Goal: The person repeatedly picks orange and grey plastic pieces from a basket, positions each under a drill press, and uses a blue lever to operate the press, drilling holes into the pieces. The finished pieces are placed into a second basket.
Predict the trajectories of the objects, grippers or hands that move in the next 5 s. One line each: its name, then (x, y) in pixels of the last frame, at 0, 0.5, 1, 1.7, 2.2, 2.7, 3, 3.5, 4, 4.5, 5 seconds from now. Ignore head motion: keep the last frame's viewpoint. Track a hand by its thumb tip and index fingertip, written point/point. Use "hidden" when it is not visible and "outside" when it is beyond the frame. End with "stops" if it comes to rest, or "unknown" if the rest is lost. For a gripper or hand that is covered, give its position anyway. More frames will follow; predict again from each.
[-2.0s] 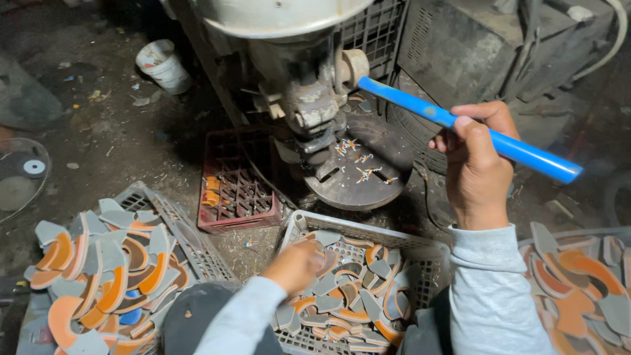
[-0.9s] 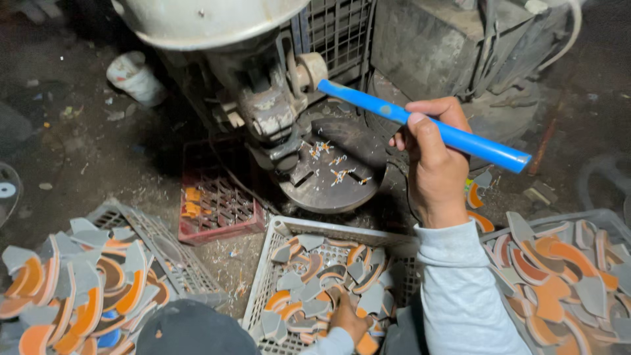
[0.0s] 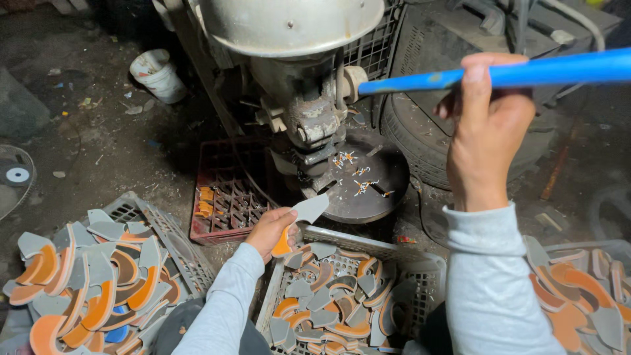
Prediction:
blue drill press lever: (503, 76) (477, 60) (474, 77) (477, 100) (443, 163) (406, 164) (488, 98) (478, 63) (476, 73) (476, 107) (430, 165)
curved orange and grey plastic piece: (296, 219) (294, 215) (294, 214) (294, 214) (295, 214) (296, 212) (297, 213) (305, 205) stops
left hand: (296, 213)/(301, 216) (293, 209)/(301, 211) (293, 209)/(300, 210) (293, 208)/(301, 209) (294, 207)/(302, 215) (294, 207)/(300, 216) (295, 209)/(302, 216) (302, 202)/(305, 208) (304, 202)/(311, 209) stops
right hand: (479, 65)/(472, 75) (478, 45)/(474, 56) (477, 67)/(471, 76) (480, 96)/(474, 100) (456, 166)/(453, 159) (427, 180)/(425, 170) (484, 84)/(478, 95) (477, 41)/(479, 62) (479, 55)/(483, 70) (481, 97)/(482, 106) (447, 172)/(444, 168)

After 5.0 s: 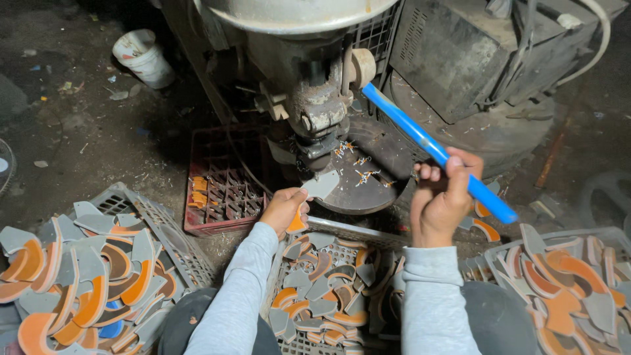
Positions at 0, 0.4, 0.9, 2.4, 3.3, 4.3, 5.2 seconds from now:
blue drill press lever: (439, 153) (408, 154) (498, 26) (501, 79) (416, 155) (517, 21) (533, 96)
curved orange and grey plastic piece: (307, 195) (311, 196) (307, 196) (305, 190) (308, 191) (309, 241) (91, 264)
left hand: (306, 190)/(312, 200) (308, 191)/(309, 200) (304, 189)/(306, 198) (302, 182)/(308, 192) (303, 182)/(307, 196) (309, 242)/(308, 247) (309, 272)/(310, 265)
right hand: (457, 160)/(453, 156) (425, 175)/(425, 165) (510, 5)/(505, 22) (505, 62)/(504, 75) (436, 173)/(436, 164) (502, 10)/(509, 15) (508, 85)/(515, 89)

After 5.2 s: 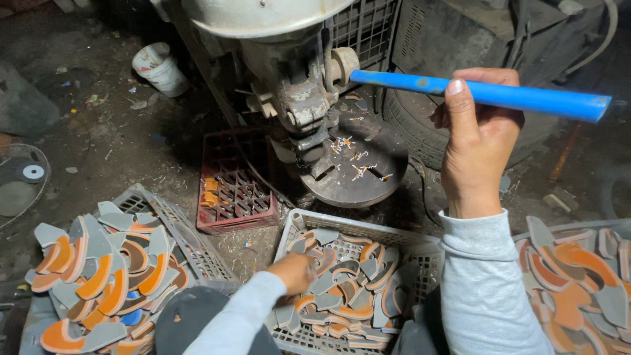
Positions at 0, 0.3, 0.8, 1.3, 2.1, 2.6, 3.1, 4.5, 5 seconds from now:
blue drill press lever: (477, 93) (471, 98) (472, 99) (486, 90) (472, 100) (448, 3) (459, 21) (456, 54) (456, 60)
curved brown and grey plastic piece: hidden hidden hidden hidden (334, 257) (288, 213) (289, 208) stops
left hand: (309, 274)/(310, 267) (315, 260)/(311, 247) (325, 292)/(331, 284) (421, 289)/(425, 297) (331, 261)/(335, 250) (288, 208)/(296, 207) (288, 202)/(296, 198) stops
right hand: (451, 85)/(462, 88) (448, 89)/(458, 86) (451, 91)/(460, 88) (458, 85)/(466, 82) (453, 92)/(461, 90) outside/(439, 3) (432, 14)/(439, 20) (436, 42)/(447, 51) (437, 50)/(447, 57)

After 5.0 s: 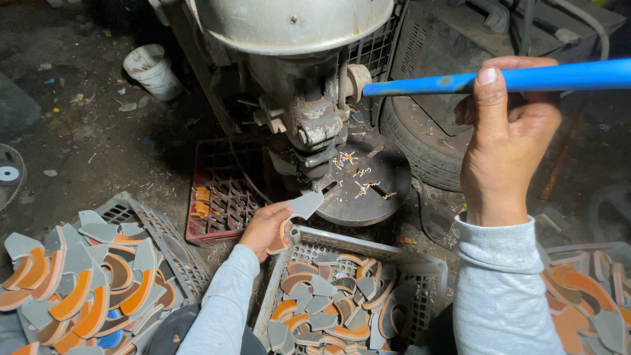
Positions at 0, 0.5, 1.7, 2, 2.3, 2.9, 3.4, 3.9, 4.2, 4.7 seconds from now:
blue drill press lever: (503, 80) (482, 141) (519, 52) (515, 70) (508, 74) (502, 102) (426, 165) (428, 160) (482, 33) (472, 28)
curved brown and grey plastic piece: (292, 216) (289, 218) (303, 216) (309, 209) (307, 208) (304, 208) (300, 208) (302, 207) (311, 206) (303, 202)
left hand: (291, 209)/(297, 204) (291, 208)/(297, 212) (297, 205)/(305, 211) (305, 199)/(312, 210) (304, 198)/(312, 210) (303, 198)/(312, 209) (303, 198)/(312, 209) (304, 196)/(310, 206) (305, 195)/(311, 207) (299, 192)/(305, 204)
right hand: (485, 69)/(491, 76) (480, 133)/(483, 135) (492, 37)/(489, 50) (493, 58)/(493, 68) (491, 61)/(490, 73) (488, 90)/(488, 98) (446, 179)/(446, 172) (451, 168)/(448, 160) (493, 17)/(493, 31) (484, 8)/(491, 9)

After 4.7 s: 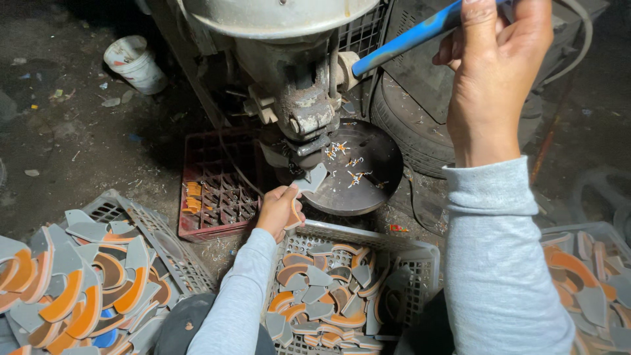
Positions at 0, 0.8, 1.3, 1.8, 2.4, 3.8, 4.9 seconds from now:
blue drill press lever: (465, 12) (494, 79) (425, 152) (400, 156) (436, 0) (520, 76) (519, 84)
curved brown and grey plastic piece: (300, 191) (300, 190) (300, 190) (302, 192) (310, 214) (128, 288) (128, 288)
left hand: (293, 184)/(299, 196) (294, 184)/(299, 195) (295, 184)/(301, 195) (296, 183)/(300, 195) (308, 211)/(310, 218) (366, 293)/(368, 260) (297, 214)/(301, 219)
right hand: outside (480, 74)/(483, 74) (445, 168)/(449, 159) (418, 179)/(420, 167) outside (490, 75)/(494, 67) (490, 83)/(495, 72)

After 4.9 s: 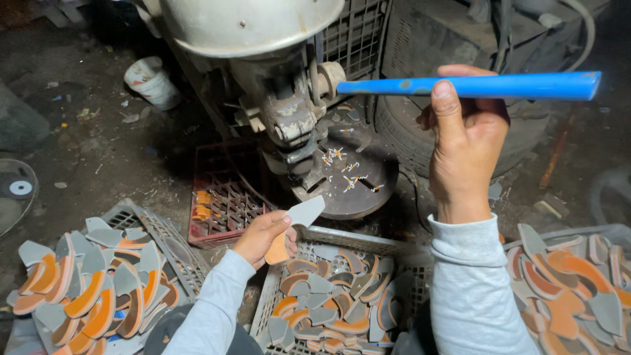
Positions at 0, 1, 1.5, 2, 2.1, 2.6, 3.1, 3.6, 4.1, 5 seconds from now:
blue drill press lever: (467, 87) (441, 64) (440, 75) (442, 81) (442, 81) (450, 117) (400, 159) (399, 156) (423, 15) (441, 72)
curved orange and grey plastic piece: (290, 223) (281, 215) (279, 215) (280, 214) (280, 214) (281, 215) (282, 216) (283, 213) (291, 206) (295, 204)
left hand: (287, 221)/(292, 226) (279, 209)/(288, 211) (278, 209)/(287, 209) (278, 209)/(286, 209) (277, 208)/(287, 209) (279, 209)/(288, 209) (281, 207)/(288, 219) (280, 207)/(288, 217) (286, 203)/(296, 210) (293, 200)/(300, 209)
right hand: (437, 87)/(446, 76) (428, 61)/(436, 58) (427, 76)/(435, 69) (432, 78)/(440, 73) (431, 80)/(441, 74) (448, 114)/(450, 109) (421, 175)/(423, 166) (416, 169)/(418, 158) outside/(433, 2) (434, 68)/(442, 70)

